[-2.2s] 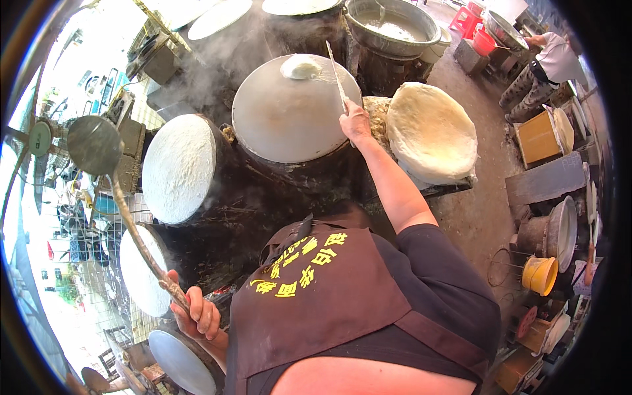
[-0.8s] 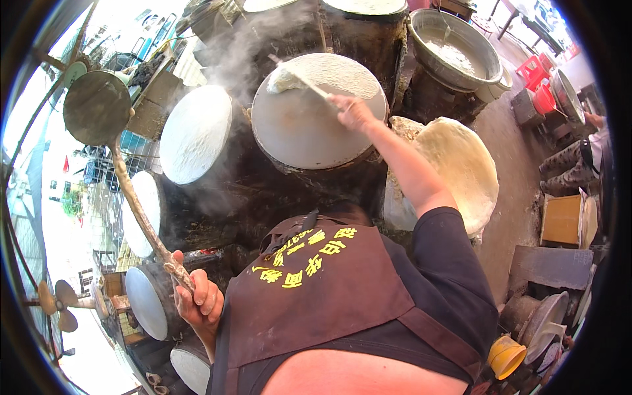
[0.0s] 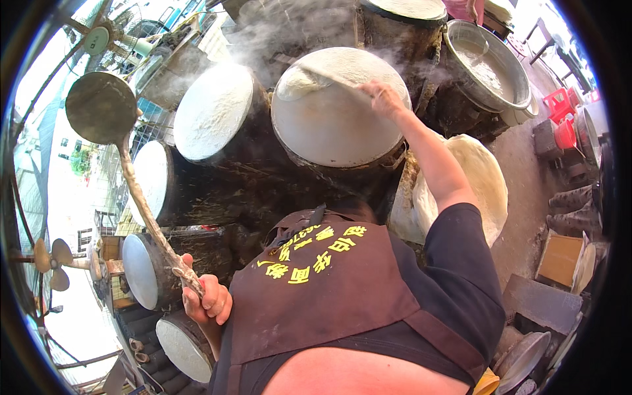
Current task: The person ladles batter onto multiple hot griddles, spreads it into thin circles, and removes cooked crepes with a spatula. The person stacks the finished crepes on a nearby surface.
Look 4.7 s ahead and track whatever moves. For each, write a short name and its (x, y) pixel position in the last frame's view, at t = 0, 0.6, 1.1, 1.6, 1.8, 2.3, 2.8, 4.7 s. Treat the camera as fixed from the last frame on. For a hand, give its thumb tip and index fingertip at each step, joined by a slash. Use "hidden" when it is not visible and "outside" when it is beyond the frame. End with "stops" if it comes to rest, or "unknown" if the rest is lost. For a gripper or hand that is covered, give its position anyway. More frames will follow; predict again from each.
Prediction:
long-handled metal ladle: (131, 181) (131, 188) (128, 179) (161, 161) (166, 146) (195, 159) (214, 151) (303, 128)
long narrow spatula: (336, 80) (337, 99) (327, 89) (371, 97) (301, 138) (377, 162) (388, 167) (379, 103)
left hand: (181, 290)/(182, 250) (184, 300)/(183, 254) (177, 295)/(180, 254) (180, 267)/(190, 230) (177, 253)/(191, 213) (182, 244)/(204, 214) (197, 247)/(220, 216) (251, 219)/(281, 195)
right hand: (377, 99)/(361, 89) (393, 106)/(379, 100) (386, 98)/(371, 93) (399, 176)/(398, 150) (315, 184)/(316, 165) (380, 216)/(386, 193) (395, 212)/(399, 192) (388, 144)/(388, 132)

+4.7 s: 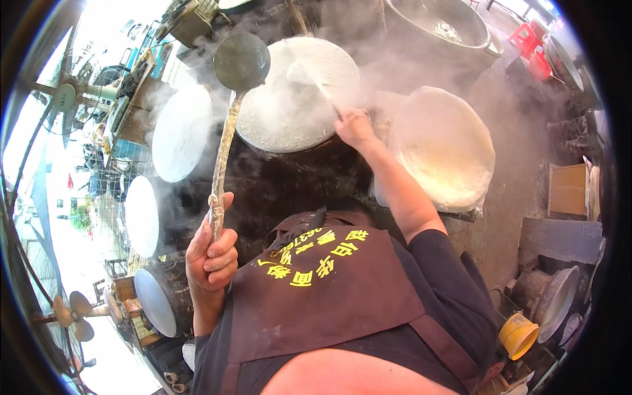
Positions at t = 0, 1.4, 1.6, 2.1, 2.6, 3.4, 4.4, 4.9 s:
long-handled metal ladle: (227, 133) (241, 147) (238, 132) (256, 155) (196, 234) (189, 328) (325, 364) (328, 365)
long narrow spatula: (319, 85) (353, 100) (316, 126) (280, 147) (302, 116) (187, 242) (232, 322) (261, 335)
left hand: (201, 224)/(228, 197) (234, 185)/(244, 175) (243, 161)/(246, 152) (270, 167)/(276, 164) (198, 277)/(200, 259) (211, 346)/(204, 336) (351, 366)/(342, 368) (345, 368)/(343, 358)
right hand: (339, 121)/(337, 109) (371, 137)/(363, 113) (340, 172)/(336, 148) (312, 202)/(310, 178) (331, 160)/(323, 136) (231, 240)/(215, 233) (256, 304)/(243, 305) (265, 307)/(257, 314)

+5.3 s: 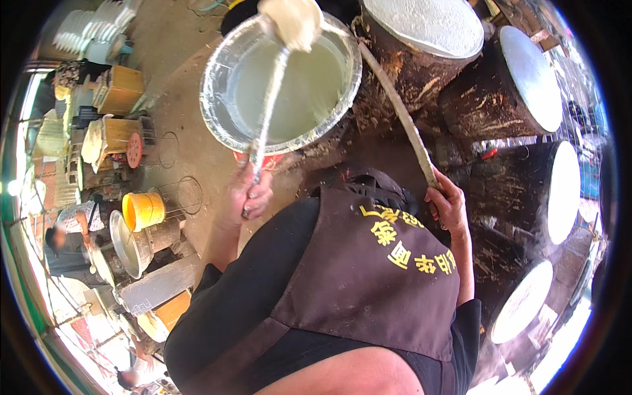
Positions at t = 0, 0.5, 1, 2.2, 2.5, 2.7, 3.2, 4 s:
long-handled metal ladle: (273, 92) (271, 93) (428, 34) hidden (530, 2) hidden hidden outside
long narrow spatula: (403, 114) (352, 94) (479, 84) (550, 147) (540, 113) (549, 125) (532, 78) (531, 75)
left hand: (247, 166)/(259, 142) (246, 140)/(257, 125) (382, 48)/(399, 45) (521, 11)/outside (471, 12)/(482, 12) outside (142, 33)/outside (133, 37)/(166, 0)
right hand: (429, 193)/(428, 169) (390, 152)/(384, 125) (465, 165)/(478, 144) (527, 181)/(540, 172) (519, 143)/(531, 133) (525, 148)/(537, 138) (518, 104)/(521, 90) (522, 110)/(525, 90)

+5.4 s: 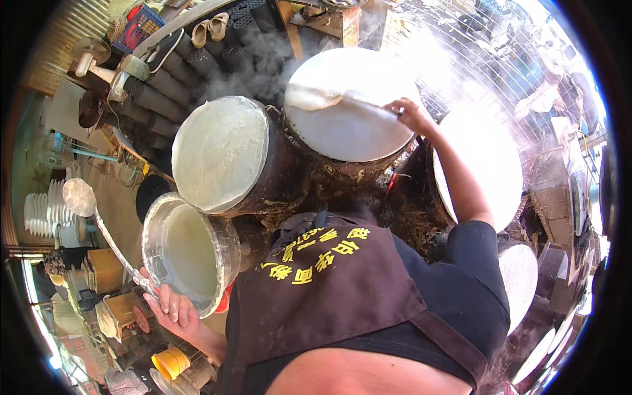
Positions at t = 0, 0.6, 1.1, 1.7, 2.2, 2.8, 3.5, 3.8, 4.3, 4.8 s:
long-handled metal ladle: (109, 240) (105, 238) (107, 247) (112, 219) (110, 199) (159, 178) (198, 192) (214, 188) (241, 162) (256, 164)
long narrow spatula: (351, 100) (345, 101) (357, 119) (403, 138) (314, 145) (338, 160) (383, 132) (376, 142) (392, 115) (414, 140)
left hand: (146, 298)/(143, 271) (143, 302)/(142, 271) (149, 315)/(148, 283) (144, 294)/(147, 261) (130, 271)/(138, 241) (155, 259)/(175, 232) (190, 286)/(213, 252) (197, 292)/(224, 257) (212, 285)/(238, 251) (220, 273)/(248, 242)
right hand: (400, 117)/(385, 107) (396, 109)/(388, 106) (414, 118)/(406, 118) (453, 171)/(442, 159) (323, 185)/(326, 165) (351, 202)/(354, 185) (399, 173)/(398, 155) (399, 173)/(396, 157) (401, 142)/(402, 123) (411, 183)/(418, 159)

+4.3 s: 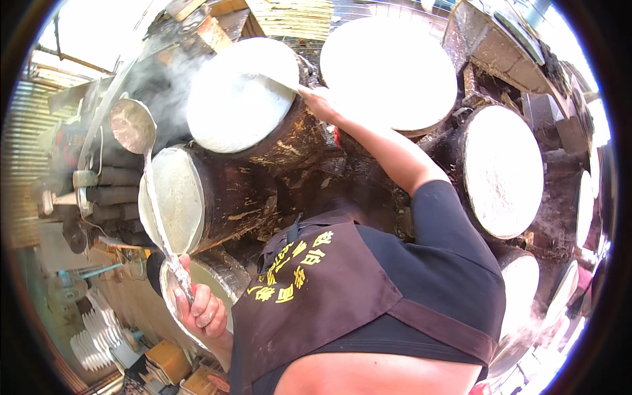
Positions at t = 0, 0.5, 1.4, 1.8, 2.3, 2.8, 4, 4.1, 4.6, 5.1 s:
long-handled metal ladle: (150, 193) (163, 189) (174, 187) (190, 197) (198, 161) (236, 153) (259, 189) (258, 190) (240, 184) (227, 182)
long narrow spatula: (281, 85) (306, 92) (275, 108) (273, 94) (276, 117) (256, 153) (396, 229) (393, 226) (388, 188) (385, 181)
left hand: (172, 288)/(182, 256) (174, 276)/(187, 245) (182, 275)/(198, 247) (191, 276)/(208, 250) (199, 189)/(206, 180) (258, 157)/(258, 165) (213, 231)/(231, 221) (212, 234)/(231, 222) (205, 240)/(219, 223) (197, 245)/(202, 260)
right hand: (304, 100)/(295, 85) (328, 128)/(321, 104) (291, 121)/(278, 103) (286, 103)/(273, 89) (307, 151)/(297, 132) (276, 191)/(271, 170) (390, 283)/(394, 263) (389, 278)/(393, 258) (397, 228)/(393, 208) (396, 226)/(392, 208)

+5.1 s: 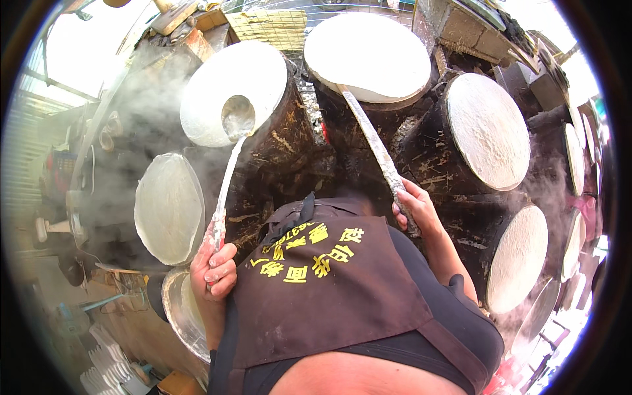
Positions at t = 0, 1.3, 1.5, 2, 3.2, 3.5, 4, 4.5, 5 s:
long-handled metal ladle: (230, 168) (267, 133) (267, 128) (263, 126) (252, 125) (254, 122) (256, 120) (297, 151) (349, 185)
long narrow spatula: (379, 150) (237, 200) (242, 198) (242, 194) (239, 197) (239, 195) (241, 193) (247, 223) (257, 241)
thin round crepe: (366, 55) (366, 55) (371, 53) (374, 49) (366, 41) (371, 36) (462, 28) (535, 178) (514, 338)
left hand: (205, 238)/(212, 251) (234, 189)/(251, 177) (236, 186)/(249, 170) (230, 184)/(252, 171) (228, 188)/(247, 169) (228, 186)/(248, 168) (225, 184)/(244, 168) (245, 209)/(261, 189) (252, 228)/(281, 218)
right hand: (398, 189)/(391, 176) (346, 125)/(338, 102) (379, 93)/(373, 83) (381, 76)/(381, 78) (362, 65)/(358, 65) (370, 52)/(372, 54) (491, 7)/(493, 5) (582, 152)/(582, 151) unknown

